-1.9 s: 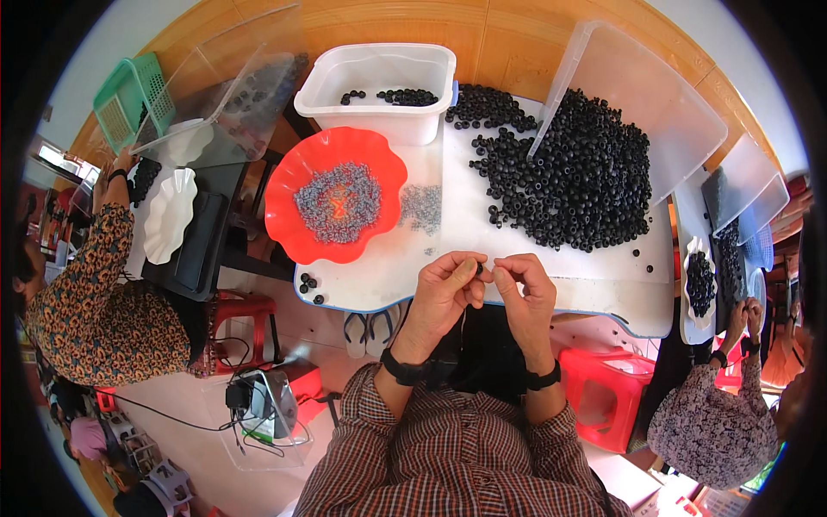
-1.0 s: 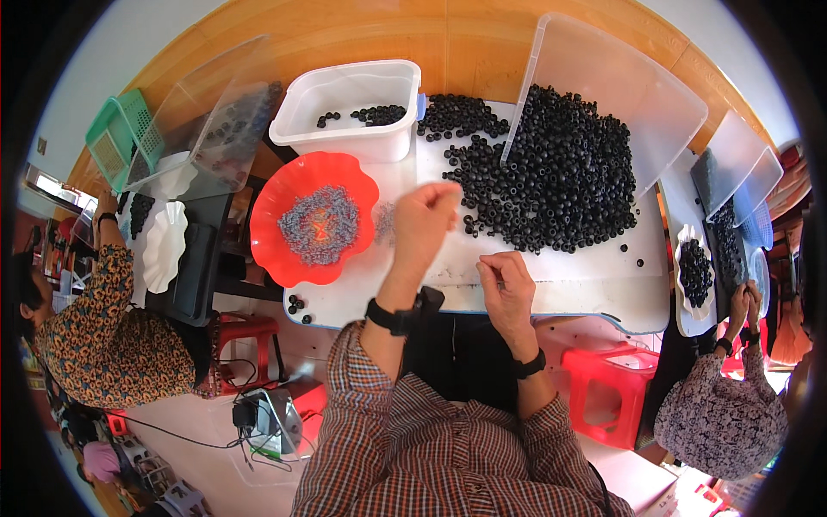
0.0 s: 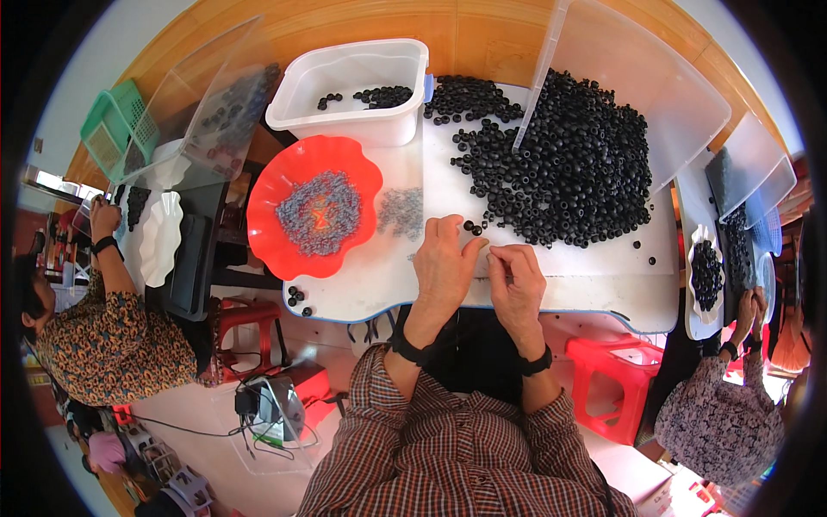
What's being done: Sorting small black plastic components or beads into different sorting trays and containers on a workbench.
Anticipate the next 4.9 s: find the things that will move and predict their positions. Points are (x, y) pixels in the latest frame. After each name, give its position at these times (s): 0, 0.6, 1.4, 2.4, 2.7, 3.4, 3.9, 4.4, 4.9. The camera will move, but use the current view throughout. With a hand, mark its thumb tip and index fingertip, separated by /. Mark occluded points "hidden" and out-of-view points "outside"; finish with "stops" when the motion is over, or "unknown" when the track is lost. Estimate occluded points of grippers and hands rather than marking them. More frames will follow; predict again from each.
small gray plastic pin: hidden hidden hidden (446, 247) (459, 251) (462, 258) (463, 258) hidden hidden
left hand: (478, 242)/(459, 220) (473, 241)/(468, 224) (452, 286)/(458, 272) (407, 283)/(414, 273) (437, 268)/(441, 251) (455, 266)/(458, 252) (458, 266)/(459, 254) (454, 259)/(456, 257) (454, 258)/(454, 260)
right hand: (495, 257)/(497, 251) (497, 258)/(498, 251) (489, 259)/(488, 253) (454, 250)/(452, 247) (465, 253)/(463, 251) (466, 262)/(464, 266) (473, 259)/(467, 264) (466, 263)/(464, 268) (465, 264)/(465, 269)

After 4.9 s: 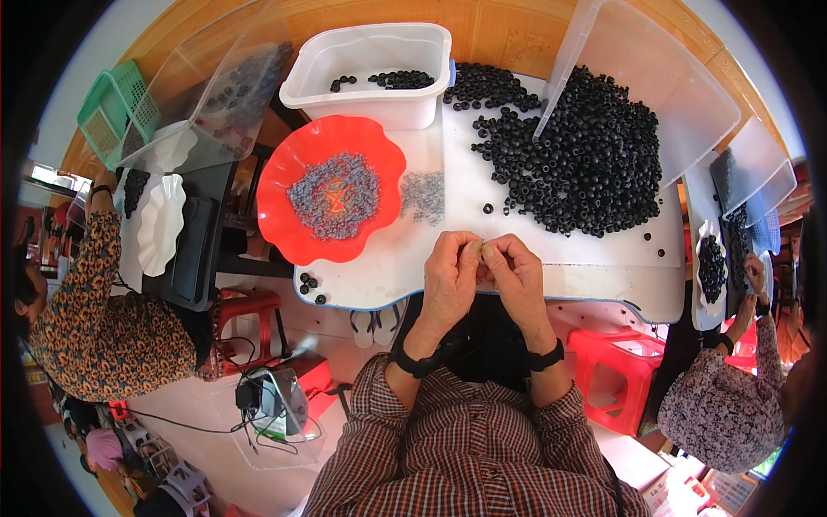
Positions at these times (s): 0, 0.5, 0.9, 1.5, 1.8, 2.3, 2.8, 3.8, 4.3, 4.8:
left hand: (476, 243)/(475, 245) (478, 235)/(477, 242) (472, 238)/(480, 229) (470, 243)/(482, 230) (471, 244)/(482, 233) (473, 244)/(482, 235) stops
right hand: (487, 250)/(486, 255) (492, 248)/(494, 246) (505, 247)/(506, 243) (506, 247)/(506, 244) (503, 249)/(501, 245) (499, 252)/(498, 247) (497, 257)/(501, 254) (513, 222)/(510, 212) (512, 222)/(513, 219) (514, 228)/(516, 217)

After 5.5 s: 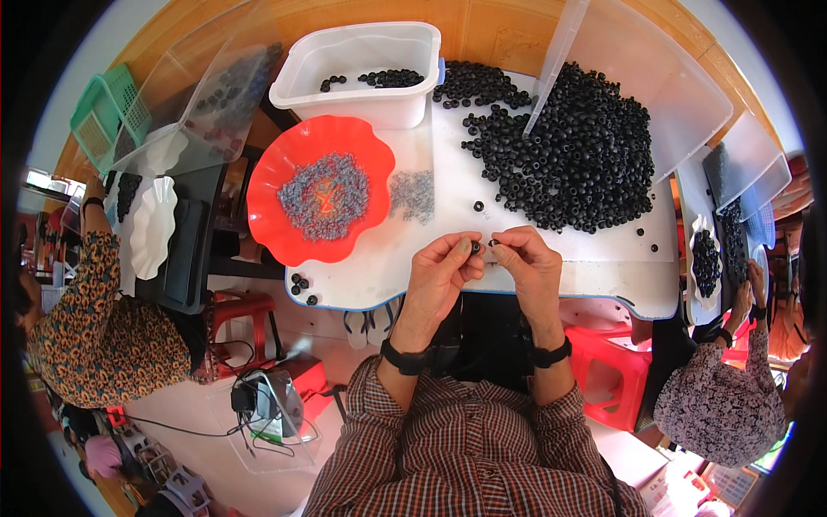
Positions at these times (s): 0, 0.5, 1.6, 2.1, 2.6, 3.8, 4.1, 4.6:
black plastic bead: (492, 243) (485, 248) (486, 248) (486, 249) (486, 250) (478, 252) (475, 253) (471, 249)

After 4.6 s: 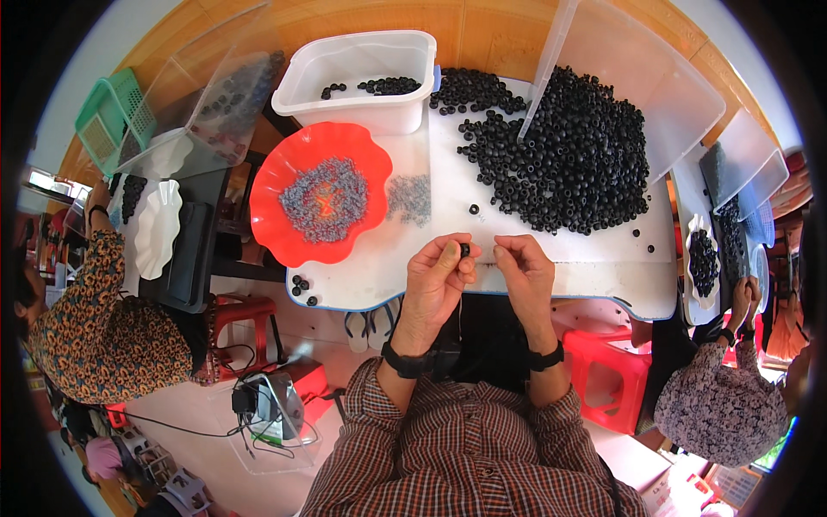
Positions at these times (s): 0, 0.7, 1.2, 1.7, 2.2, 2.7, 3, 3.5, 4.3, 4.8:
black plastic bead: (464, 249) (488, 255) (465, 197) hidden hidden hidden hidden hidden hidden hidden
black plastic bead: (474, 208) (474, 208) (474, 208) (474, 208) (475, 209) (464, 215) (470, 227) (461, 230) (464, 240) (469, 243)
black plastic bead: (467, 251) (491, 255) (466, 199) hidden hidden hidden hidden hidden hidden hidden
small gray plastic pin: hidden hidden hidden hidden hidden hidden (491, 223) (480, 219) (470, 242) (473, 242)
left hand: (453, 245)/(465, 236) (477, 259)/(487, 243) (453, 194)/(461, 190) (405, 94)/(412, 92) (469, 215)/(474, 201) (466, 221)/(464, 207) (463, 230)/(467, 219) (452, 227)/(461, 218) (452, 233)/(461, 231) (459, 236)/(468, 233)
right hand: (500, 251)/(499, 242) (503, 254)/(498, 255) (508, 242)/(511, 241) (506, 244)/(508, 242) (505, 245)/(507, 243) (503, 244)/(505, 241) (497, 232)/(498, 227) (487, 222)/(490, 220) (478, 246)/(481, 244) (481, 245)/(485, 245)

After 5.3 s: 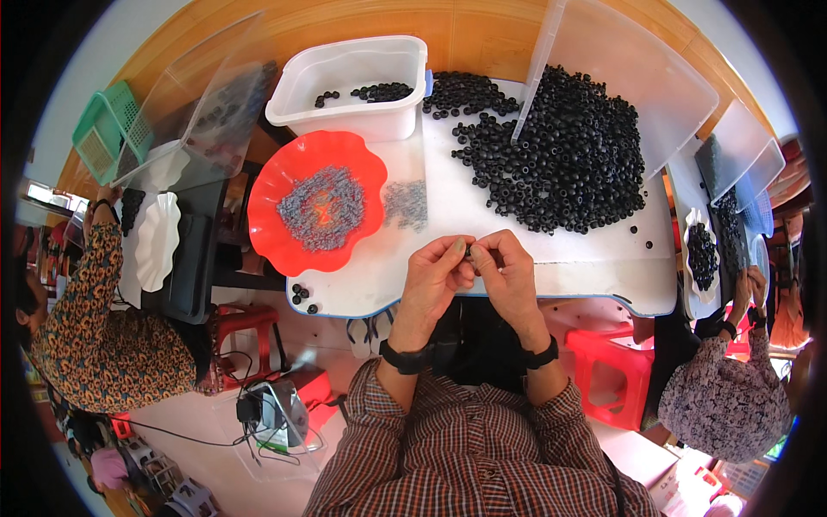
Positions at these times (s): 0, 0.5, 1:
black plastic bead: (468, 251) (468, 250) (421, 238)
right hand: (477, 250)/(481, 251) (510, 227)/(512, 221) (506, 225)/(510, 218)

